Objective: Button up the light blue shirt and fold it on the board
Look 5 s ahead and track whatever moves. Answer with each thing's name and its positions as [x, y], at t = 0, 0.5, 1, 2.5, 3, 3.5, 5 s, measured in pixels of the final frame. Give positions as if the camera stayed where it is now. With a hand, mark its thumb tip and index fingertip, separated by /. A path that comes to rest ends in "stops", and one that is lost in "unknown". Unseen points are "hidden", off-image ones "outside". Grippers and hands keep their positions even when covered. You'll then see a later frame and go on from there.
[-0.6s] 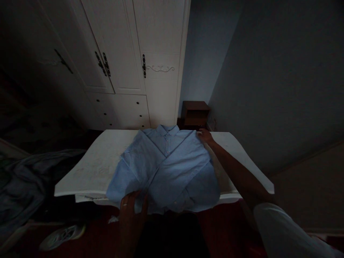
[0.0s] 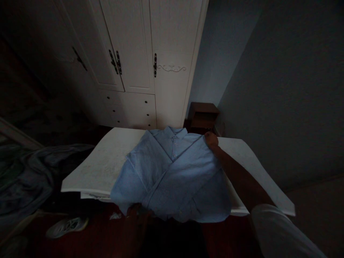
right hand: [205, 135]/[204, 136] [204, 134]/[204, 135] [206, 135]/[208, 132] [172, 150]/[171, 145] [144, 132]/[147, 132] [149, 132]/[150, 132] [172, 133]/[172, 131]

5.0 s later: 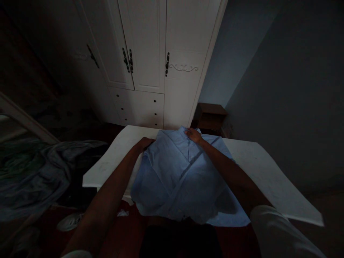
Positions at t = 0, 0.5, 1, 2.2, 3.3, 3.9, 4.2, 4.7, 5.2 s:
light blue shirt: [183, 179] [183, 180] [183, 180] [190, 181] [190, 179] [186, 182] [186, 187] [186, 188] [185, 195]
left hand: [158, 140]/[156, 145] [155, 139]/[153, 143] [159, 137]/[155, 142] [131, 178]/[131, 174] [144, 211]/[136, 198] [134, 222]/[132, 218] [130, 228]/[128, 223] [123, 240]/[121, 232] [114, 239]/[113, 232]

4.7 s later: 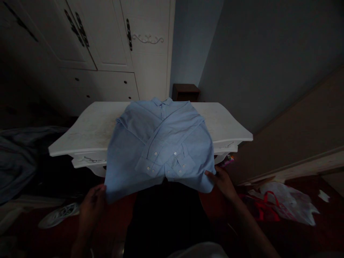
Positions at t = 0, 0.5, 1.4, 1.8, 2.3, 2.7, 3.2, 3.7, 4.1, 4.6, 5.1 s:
light blue shirt: [161, 143] [161, 148] [161, 145] [163, 146] [163, 146] [162, 144] [163, 143] [162, 134] [160, 142] [160, 129] [163, 114]
left hand: [106, 188]/[105, 187] [96, 189]/[95, 187] [94, 212]/[116, 193] [97, 194]/[119, 185] [116, 172]/[124, 170] [109, 180]/[133, 159] [126, 170]/[136, 170] [118, 151]/[131, 146] [107, 168]/[122, 158] [116, 136]/[114, 141] [135, 88]/[134, 92]
right hand: [207, 172]/[206, 172] [213, 167]/[216, 167] [211, 175]/[196, 170] [201, 168]/[197, 171] [202, 149]/[198, 150] [206, 156]/[187, 146] [196, 159]/[192, 164] [198, 138]/[192, 141] [202, 150]/[198, 156] [200, 127]/[193, 129] [190, 92]/[191, 95]

